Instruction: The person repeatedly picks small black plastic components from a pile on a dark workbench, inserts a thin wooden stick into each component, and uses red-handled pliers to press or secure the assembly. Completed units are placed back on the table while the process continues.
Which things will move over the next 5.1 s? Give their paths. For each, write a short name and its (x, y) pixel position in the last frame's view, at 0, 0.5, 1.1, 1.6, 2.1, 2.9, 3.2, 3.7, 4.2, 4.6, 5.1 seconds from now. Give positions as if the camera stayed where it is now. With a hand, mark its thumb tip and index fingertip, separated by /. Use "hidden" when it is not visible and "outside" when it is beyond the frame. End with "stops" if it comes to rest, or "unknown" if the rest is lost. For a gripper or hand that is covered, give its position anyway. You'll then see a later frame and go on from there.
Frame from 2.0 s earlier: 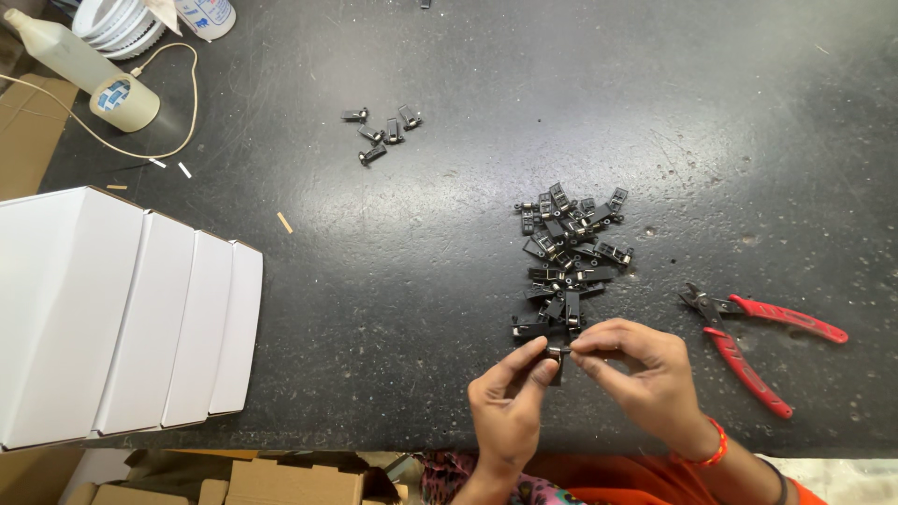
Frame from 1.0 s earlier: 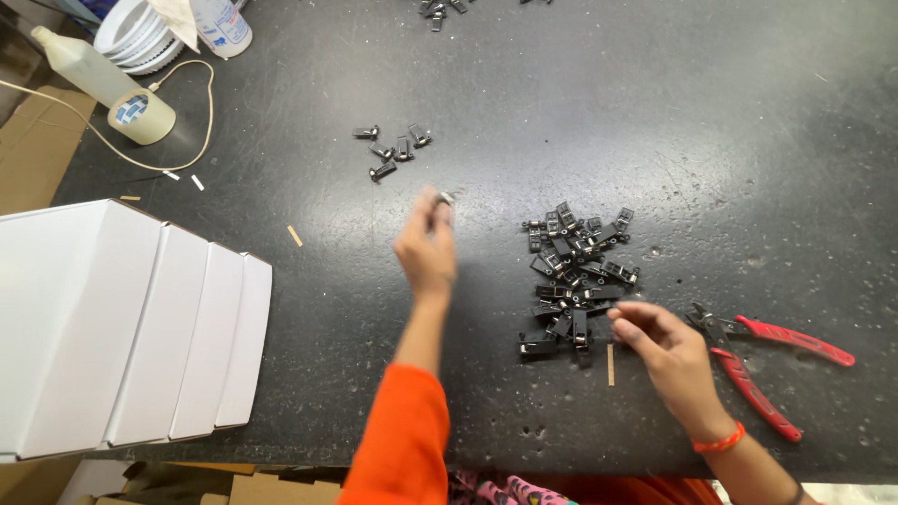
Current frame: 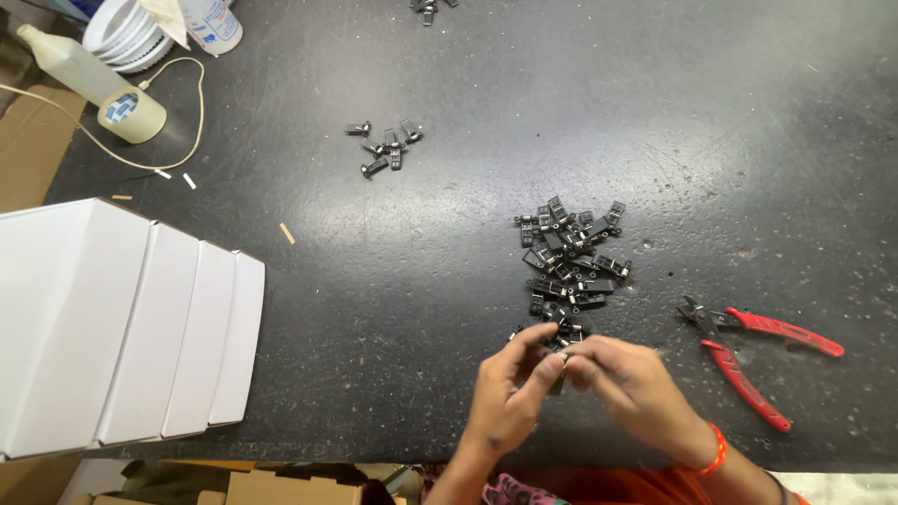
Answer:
red-handled cutting pliers: (730, 335) (730, 335) (730, 335) (697, 373) (644, 393) (717, 337) (704, 337) stops
small black plastic clip: (558, 365) (579, 376) (566, 401) (555, 386) (573, 387) (585, 387) (570, 410) (536, 389) (550, 372) (554, 366) (461, 232)
left hand: (554, 356)/(561, 336) (574, 363)/(575, 368) (591, 380)/(597, 365) (587, 371)/(586, 356) (607, 377)/(610, 369) (593, 367)/(603, 362) (572, 371)/(584, 364) (521, 349)/(523, 345) (543, 371)/(540, 347) (552, 379)/(547, 358) (454, 233)/(455, 221)
right hand: (574, 365)/(568, 360) (588, 385)/(583, 404) (640, 386)/(630, 377) (685, 399)/(671, 339) (644, 427)/(626, 360) (657, 366)/(666, 326) (610, 382)/(605, 370) (561, 405)/(558, 391) (580, 371)/(575, 359) (584, 364)/(582, 358) (596, 322)/(590, 306)

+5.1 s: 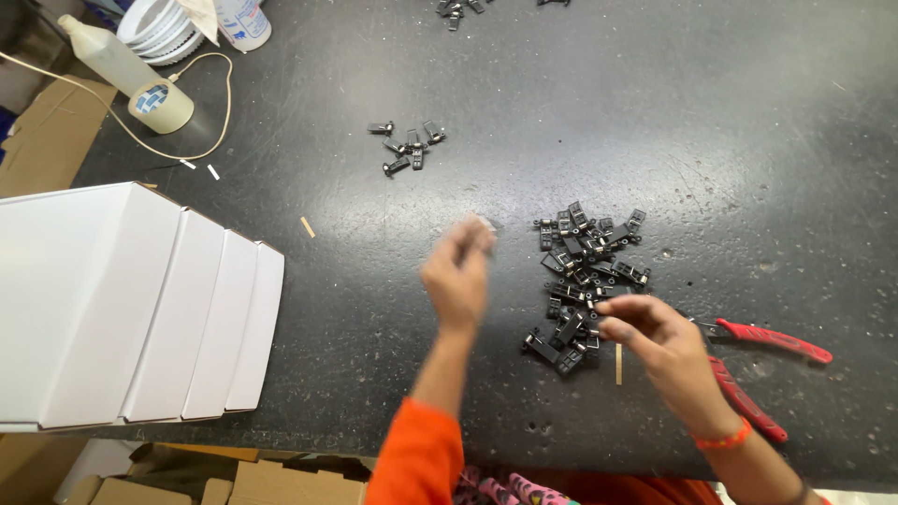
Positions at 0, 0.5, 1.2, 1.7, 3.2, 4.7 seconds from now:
red-handled cutting pliers: (723, 345) (723, 345) (723, 345) (723, 345) (655, 400) (760, 328)
small black plastic clip: (485, 227) (388, 74) stops
small black plastic clip: (540, 346) (538, 342) (567, 363) (576, 386) (580, 384) (573, 389)
left hand: (479, 227)/(481, 216) (545, 365)/(532, 327) (577, 374)/(570, 348) (579, 385)/(574, 375) (598, 377)/(602, 369) (547, 349)/(565, 324)
right hand: (614, 325)/(609, 310) (640, 364)/(641, 351) (590, 385)/(588, 379) (583, 398)/(579, 394) (669, 434)/(648, 357) (595, 405)/(598, 392)

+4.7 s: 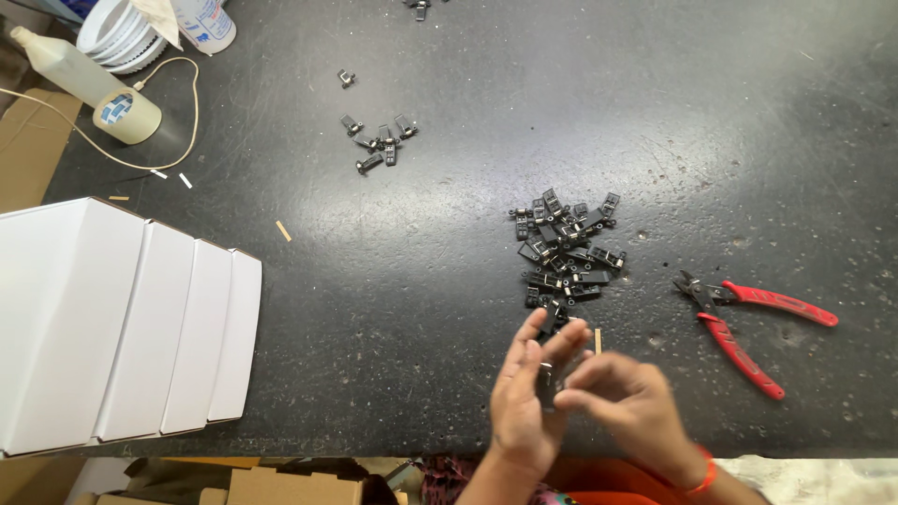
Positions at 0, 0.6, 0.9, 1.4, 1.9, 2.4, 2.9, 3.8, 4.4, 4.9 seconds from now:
small black plastic clip: (547, 382) (553, 364) (558, 369) (549, 378) (549, 380) (566, 384) (532, 364) (377, 189) stops
small black plastic clip: hidden hidden hidden hidden hidden hidden hidden (542, 311) (551, 356) (452, 350)
left hand: (522, 344)/(540, 318) (544, 367)/(543, 343) (557, 381)/(550, 359) (541, 377)/(537, 353) (545, 384)/(537, 360) (560, 392)/(560, 384) (532, 374)/(522, 353) (553, 307)/(532, 301) (551, 370)/(549, 355) (465, 335)/(480, 338)
right hand: (575, 395)/(577, 383) (582, 375)/(576, 361) (590, 378)/(584, 368) (582, 382)/(568, 369) (581, 379)/(576, 366) (584, 379)/(576, 373) (560, 364)/(559, 361) (604, 343)/(606, 334) (570, 357)/(568, 349) (630, 365)/(618, 372)

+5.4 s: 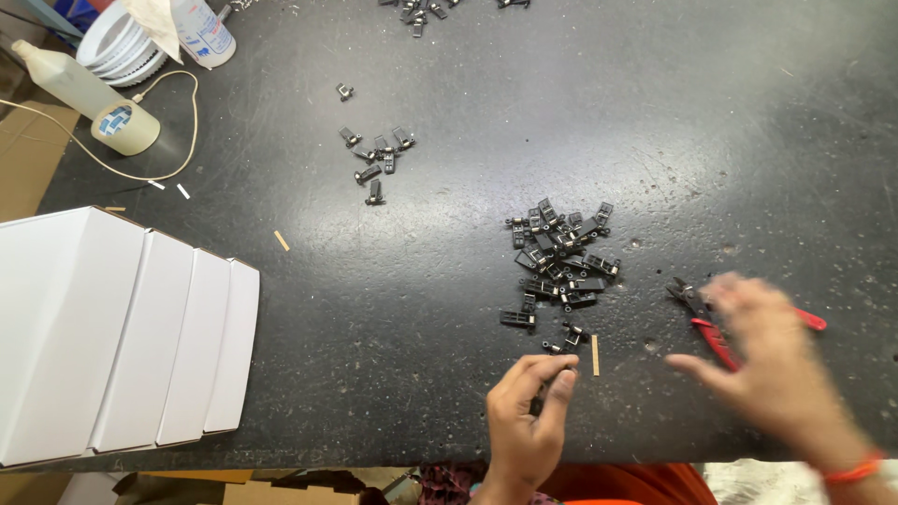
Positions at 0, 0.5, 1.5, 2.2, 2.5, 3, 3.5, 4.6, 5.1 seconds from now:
red-handled cutting pliers: (711, 316) (640, 384) (741, 332) (740, 323) stops
small black plastic clip: (537, 401) (526, 396) (558, 376) (539, 390) (552, 393) (562, 383) (563, 379) (328, 146) (328, 146)
small black plastic clip: (518, 320) (518, 320) (518, 320) (518, 320) (518, 320) (518, 320) (518, 320) (515, 325) (554, 369)
left hand: (567, 373)/(572, 360) (560, 369)/(568, 368) (591, 353)/(602, 351) (517, 354)/(531, 328) (539, 364)/(533, 356) (552, 384)/(549, 360) (559, 388)/(553, 370) (507, 335)/(511, 312) (552, 364)/(559, 362)
right hand: (683, 362)/(717, 290) (656, 424)/(627, 354) (724, 358)/(766, 311) (569, 407)/(570, 393) (569, 407)/(569, 394) (588, 383)/(582, 370) (591, 382)/(585, 370) (577, 343)/(572, 332) (561, 389)/(558, 379)

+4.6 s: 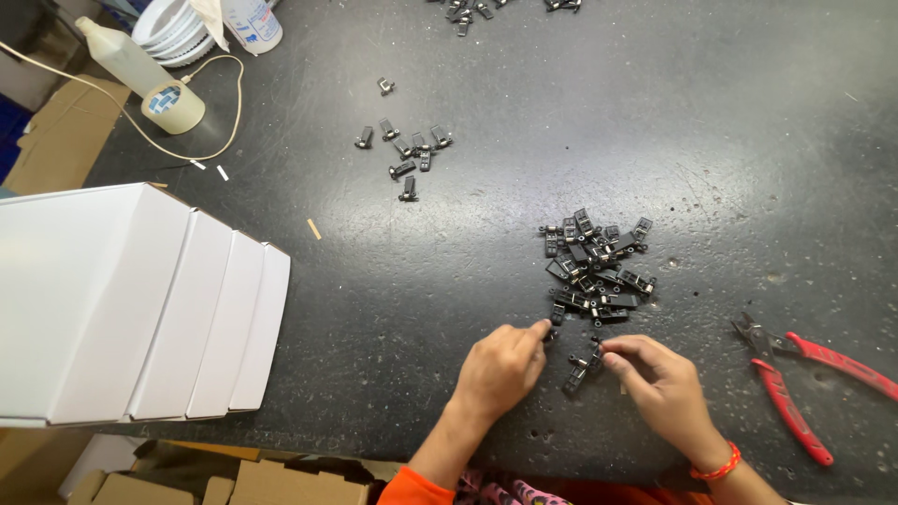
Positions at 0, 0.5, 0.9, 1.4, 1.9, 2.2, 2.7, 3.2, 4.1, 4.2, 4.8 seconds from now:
red-handled cutting pliers: (786, 356) (786, 356) (786, 356) (786, 356) (780, 375) (722, 418) (718, 424) (810, 369) (790, 365) stops
small black plastic clip: (549, 334) (588, 385) (608, 397) (621, 405) (589, 404) (600, 400) (659, 412) (635, 392) (580, 402) (584, 385) (597, 385)
left hand: (539, 343)/(546, 321) (587, 380)/(594, 378) (595, 373)/(599, 377) (658, 405)/(663, 391) (629, 389)/(633, 375) (644, 391)/(646, 379) (691, 397)/(693, 383) (666, 380)/(677, 378) (565, 363)/(570, 363) (577, 375)/(569, 365) (596, 395)/(593, 369)
right hand: (611, 359)/(606, 347) (594, 406)/(590, 395) (626, 399)/(614, 407) (659, 414)/(633, 397) (779, 411)/(794, 353) (709, 434)/(695, 368) (714, 445)/(699, 382) (752, 374)/(777, 332) (595, 414)/(595, 403) (610, 399)/(605, 386) (625, 393)/(620, 382)

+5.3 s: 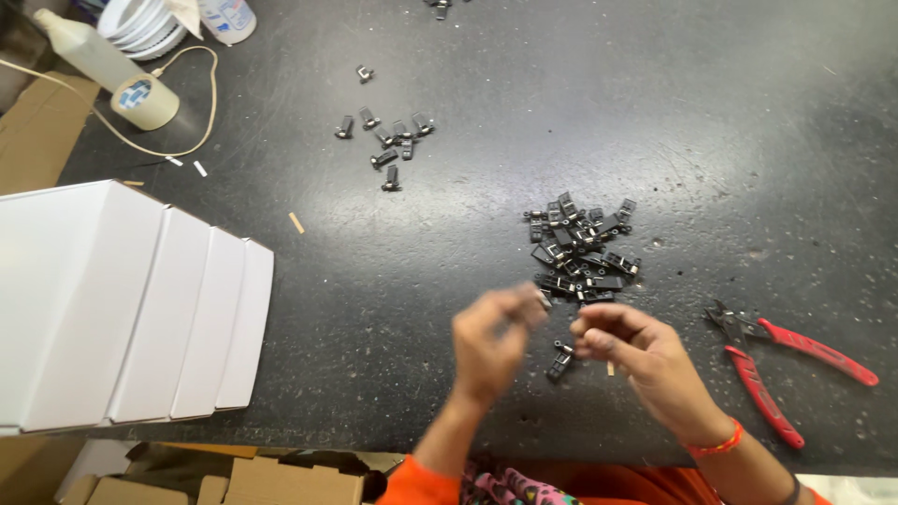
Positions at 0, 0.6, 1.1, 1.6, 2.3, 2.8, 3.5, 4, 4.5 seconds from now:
red-handled cutting pliers: (758, 341) (758, 341) (758, 341) (758, 341) (760, 343) (689, 404) (736, 367) (766, 329) (766, 329)
small black plastic clip: (540, 299) (385, 161) stops
small black plastic clip: (560, 362) (585, 347) (595, 352) (493, 340) (591, 397) (609, 392) (602, 371) (595, 402) (568, 393)
left hand: (529, 306)/(534, 293) (601, 358)/(591, 324) (592, 346)/(594, 327) (504, 309)/(524, 310) (621, 380)/(628, 362) (646, 382)/(648, 370) (635, 359)/(646, 355) (601, 365)/(613, 358) (545, 357)/(567, 363)
right hand: (599, 338)/(587, 322) (636, 346)/(632, 328) (615, 352)/(609, 347) (669, 370)/(660, 402) (756, 386)/(777, 319) (697, 434)/(672, 362) (709, 374)/(728, 325) (629, 388)/(625, 369) (590, 407)/(587, 396)

